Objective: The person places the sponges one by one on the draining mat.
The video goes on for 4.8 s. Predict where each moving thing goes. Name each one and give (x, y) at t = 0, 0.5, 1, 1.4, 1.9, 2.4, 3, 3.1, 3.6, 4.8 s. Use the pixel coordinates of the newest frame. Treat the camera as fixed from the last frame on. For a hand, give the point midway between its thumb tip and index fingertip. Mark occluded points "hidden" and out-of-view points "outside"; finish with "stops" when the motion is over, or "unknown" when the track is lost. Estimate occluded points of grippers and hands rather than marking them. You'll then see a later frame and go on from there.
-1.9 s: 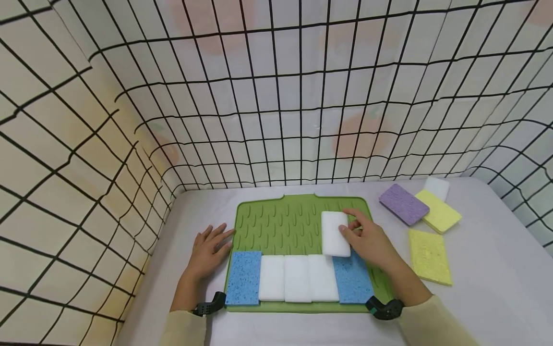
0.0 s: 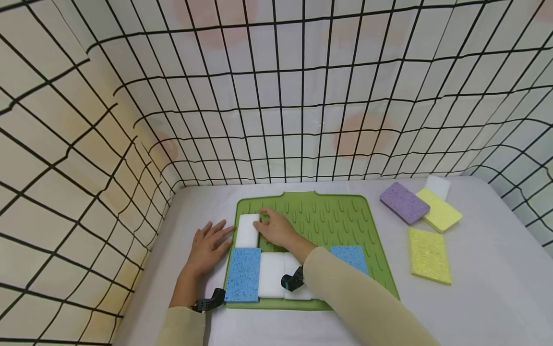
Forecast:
textured yellow sponge: (429, 255) (429, 255) (429, 255) (429, 255) (431, 255) (430, 256) (421, 247) (414, 243) (363, 238) (280, 225)
right hand: (260, 216) (276, 209) (329, 208) (391, 217) (441, 243) (441, 246) (435, 233) (427, 230) (375, 222) (296, 215)

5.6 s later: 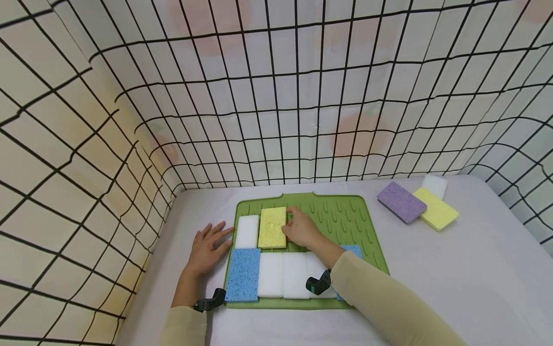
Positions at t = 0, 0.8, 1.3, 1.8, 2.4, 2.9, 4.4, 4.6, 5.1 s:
purple sponge: (402, 202) (402, 202) (402, 202) (402, 202) (401, 202) (399, 205) (330, 215) (315, 218) (302, 221)
right hand: (289, 217) (289, 219) (333, 199) (401, 193) (415, 200) (414, 200) (342, 208) (330, 209) (315, 217)

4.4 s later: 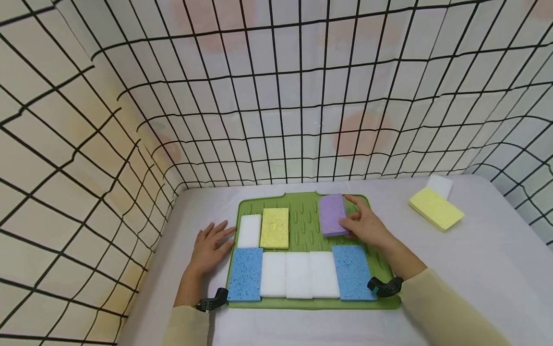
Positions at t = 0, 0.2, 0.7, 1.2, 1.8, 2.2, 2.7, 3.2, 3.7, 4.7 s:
purple sponge: (333, 214) (318, 217) (305, 221) (301, 225) stops
smooth pale yellow sponge: (435, 209) (435, 209) (435, 209) (435, 209) (435, 209) (435, 209) (434, 208) (435, 211) (413, 207) (340, 217)
right hand: (345, 207) (333, 209) (318, 216) (315, 223) (340, 210) (391, 196) (447, 198) (447, 205) (427, 200) (351, 210)

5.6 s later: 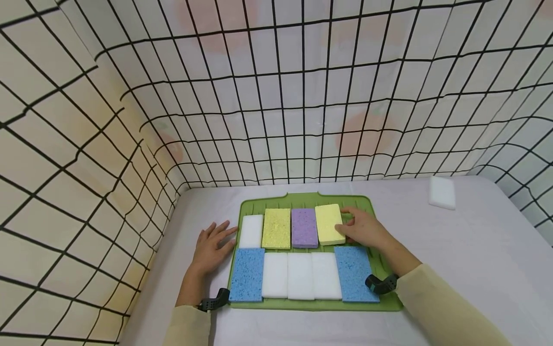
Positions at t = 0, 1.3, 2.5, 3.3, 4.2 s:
white sponge: (442, 192) (441, 191) (439, 193) (369, 211) hidden
right hand: (341, 218) (448, 199) (452, 202) (382, 214) unknown

